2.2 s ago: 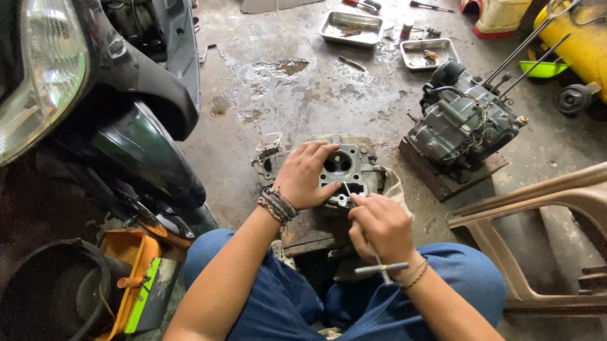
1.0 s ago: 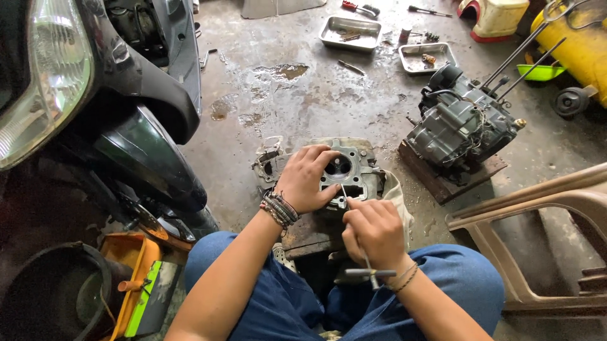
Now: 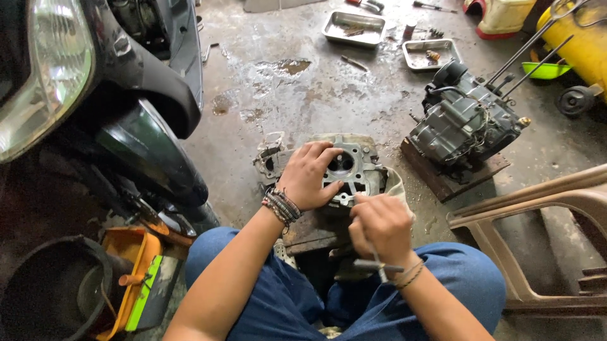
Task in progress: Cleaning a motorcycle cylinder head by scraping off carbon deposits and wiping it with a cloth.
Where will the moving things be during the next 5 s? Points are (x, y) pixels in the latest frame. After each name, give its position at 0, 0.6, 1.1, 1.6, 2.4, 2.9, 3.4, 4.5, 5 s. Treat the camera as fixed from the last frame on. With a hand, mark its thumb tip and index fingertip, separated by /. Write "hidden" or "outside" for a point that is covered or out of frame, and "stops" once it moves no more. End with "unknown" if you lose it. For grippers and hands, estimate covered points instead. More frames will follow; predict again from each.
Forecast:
metal T-handle scraper tool: (369, 242) (367, 243) (356, 242) (358, 240) (368, 237) (367, 238) (369, 237) stops
left hand: (340, 185)/(342, 151) (332, 186)/(339, 152) (317, 171)/(332, 145) (317, 172)/(322, 151) (324, 177)/(325, 154) (327, 179)/(324, 155) (331, 183)/(326, 155) (325, 179)/(325, 154) (324, 179)/(326, 153)
right hand: (358, 214)/(355, 218) (351, 215)/(350, 219) (342, 217)/(338, 217) (342, 216)/(338, 216) (350, 211)/(347, 216) (350, 212)/(346, 216) (351, 210)/(347, 216) stops

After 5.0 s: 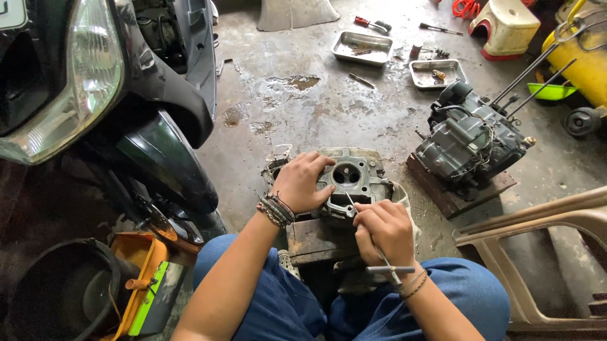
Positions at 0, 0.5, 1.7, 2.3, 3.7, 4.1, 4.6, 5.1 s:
metal T-handle scraper tool: (377, 248) (377, 247) (381, 244) (372, 248) (423, 217) (425, 205) (427, 174) (403, 204)
left hand: (331, 190)/(333, 165) (335, 192)/(334, 166) (337, 193)/(333, 166) (328, 182)/(331, 165) (351, 195)/(356, 180) (359, 190)/(356, 190) (335, 176)/(333, 175) (332, 214)/(332, 172)
right hand: (361, 221)/(357, 227) (359, 221)/(356, 227) (362, 221)/(360, 228) (355, 223)/(352, 228) (401, 210)/(391, 208) (404, 192)/(395, 188) (377, 175)/(377, 169) (353, 191)/(346, 188)

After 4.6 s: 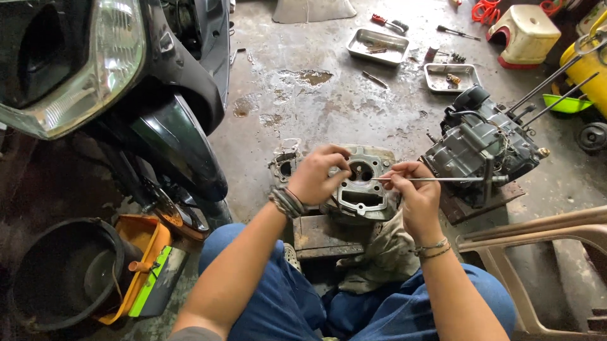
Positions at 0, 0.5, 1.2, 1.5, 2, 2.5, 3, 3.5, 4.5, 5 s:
metal T-handle scraper tool: (444, 179) (418, 207) (412, 210) (413, 209) (410, 208) (412, 212) (414, 210) (412, 210) (410, 210) (407, 214)
left hand: (349, 174)/(347, 173) (343, 212)/(345, 170) stops
right hand: (393, 176)/(392, 170) (367, 191)/(360, 187) (366, 192)/(358, 190) stops

